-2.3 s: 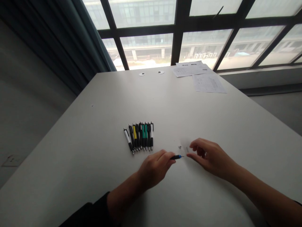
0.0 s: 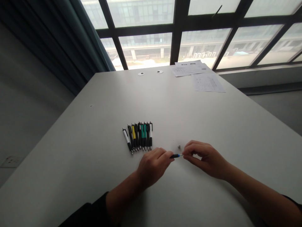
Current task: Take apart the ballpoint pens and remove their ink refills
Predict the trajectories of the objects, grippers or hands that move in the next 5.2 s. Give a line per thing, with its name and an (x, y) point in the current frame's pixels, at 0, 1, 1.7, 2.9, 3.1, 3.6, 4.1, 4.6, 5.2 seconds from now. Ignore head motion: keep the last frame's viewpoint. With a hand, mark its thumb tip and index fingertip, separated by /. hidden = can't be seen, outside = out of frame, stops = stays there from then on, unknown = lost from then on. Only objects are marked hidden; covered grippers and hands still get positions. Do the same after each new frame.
silver pen tip cone: (179, 147) (179, 147) (179, 147) (181, 151) (180, 152) (179, 154) (180, 156) (181, 158) (182, 160)
right hand: (186, 157)/(185, 159) (183, 162)/(180, 159) (185, 162)/(181, 157) (184, 155)/(183, 153) (183, 155)/(182, 154) (182, 157)/(181, 157) (181, 159)/(180, 159) (182, 160)/(183, 162) (181, 164)/(186, 167)

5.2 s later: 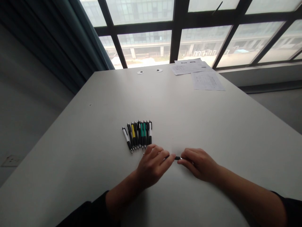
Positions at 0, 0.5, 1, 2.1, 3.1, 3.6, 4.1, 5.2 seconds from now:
blue ballpoint pen: (176, 158) (173, 154) (171, 160) (168, 152) (203, 127) (206, 124) stops
white pen with black grip: (151, 134) (151, 134) (151, 134) (151, 134) (151, 134) (151, 134) (151, 134) (157, 133)
left hand: (171, 160)/(175, 157) (170, 163)/(174, 155) (175, 168)/(169, 139) (170, 151)/(164, 134) (174, 161)/(173, 149) (174, 161)/(174, 153) (169, 156)/(169, 154) (155, 143)/(154, 141)
right hand: (180, 162)/(185, 166) (176, 180)/(178, 192) (174, 191)/(183, 195) (175, 173)/(181, 178) (205, 138)/(211, 144) (210, 135)/(215, 141) (210, 135)/(215, 142) (210, 132)/(216, 139)

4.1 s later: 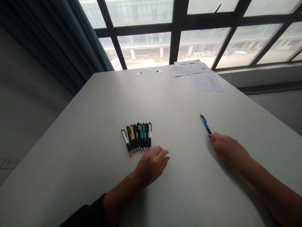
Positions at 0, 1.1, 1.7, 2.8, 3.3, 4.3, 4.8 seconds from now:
white pen with black grip: (150, 136) (157, 135) (160, 137) (180, 153) hidden hidden hidden
silver pen tip cone: hidden hidden hidden hidden (151, 152) (146, 153) (148, 159)
left hand: (168, 158)/(169, 157) (154, 145)/(153, 143) (155, 145)/(155, 143) (163, 157)/(165, 153) (144, 155)/(143, 152) (140, 155)/(142, 158) (142, 158)/(143, 169)
right hand: (210, 137)/(215, 144) (210, 133)/(216, 141) (209, 134)/(216, 141) (206, 151)/(202, 138) (223, 157)/(224, 149) (221, 159)/(216, 163) (224, 157)/(227, 177)

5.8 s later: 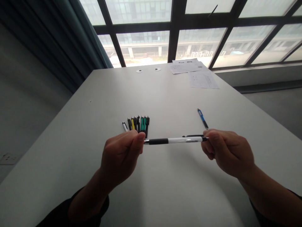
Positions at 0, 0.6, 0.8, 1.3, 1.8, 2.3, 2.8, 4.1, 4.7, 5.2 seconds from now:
white pen with black grip: (175, 140) (157, 154) (161, 147) (172, 156) (173, 155) (173, 154) (170, 155) (169, 154) (169, 154) (165, 153)
silver pen tip cone: (146, 142) (139, 134) (166, 145) (176, 156) (176, 155) (176, 154) (176, 154) (176, 153) (177, 152) hidden
left hand: (142, 136)/(137, 156) (143, 145)/(155, 141) (163, 152)/(168, 147) (171, 163)/(172, 156) (171, 162)/(176, 152) (166, 161)/(175, 151) (172, 161)/(169, 157) (170, 158)/(168, 157) (169, 157)/(167, 159) (167, 154)/(165, 157)
right hand: (209, 134)/(211, 155) (176, 179)/(182, 183) (178, 174)/(182, 175) (179, 157)/(178, 165) (181, 154)/(180, 163) (180, 157)/(181, 164) (180, 156)/(179, 159) (181, 157)/(177, 156) (181, 157)/(179, 154) (189, 150)/(188, 152)

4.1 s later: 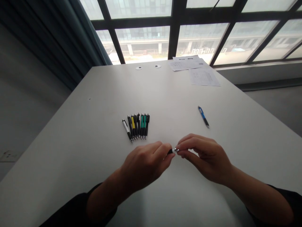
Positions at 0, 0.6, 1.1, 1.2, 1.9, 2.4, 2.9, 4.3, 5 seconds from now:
silver pen tip cone: (177, 150) (178, 150) hidden hidden hidden (189, 147) stops
small pen spring: hidden hidden hidden hidden (178, 157) hidden hidden hidden (195, 148)
thin black ink refill: hidden (174, 151) (171, 149) (171, 149) (174, 157) stops
left hand: (171, 156)/(169, 154) (169, 154)/(167, 156) (168, 151)/(165, 154) (168, 151)/(165, 154) (173, 159)/(168, 162) (173, 159)/(164, 164) stops
right hand: (181, 155)/(178, 153) (182, 154)/(180, 151) (189, 148)/(188, 149) (191, 148)/(189, 150) (184, 162)/(178, 161) (196, 140)/(200, 145) (193, 148)/(201, 154) (195, 151)/(203, 158) (194, 148)/(202, 153)

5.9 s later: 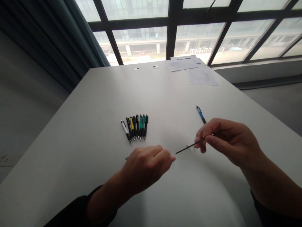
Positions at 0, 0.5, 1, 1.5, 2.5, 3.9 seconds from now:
white pen with black grip: (169, 156) (164, 155) (161, 151) (170, 164) (180, 159) (174, 138)
thin black ink refill: (193, 144) (206, 140) (204, 149) (206, 151) (208, 148) (211, 147)
left hand: (172, 158)/(163, 164) (169, 155)/(167, 155) (168, 149)/(172, 148) (176, 145)/(172, 144) (182, 139)/(178, 140) (176, 140)/(173, 143)
right hand: (203, 140)/(203, 141) (199, 133)/(204, 135) (197, 142)/(203, 145) (202, 144)/(206, 147) (202, 136)/(208, 142) (208, 147)/(211, 147)

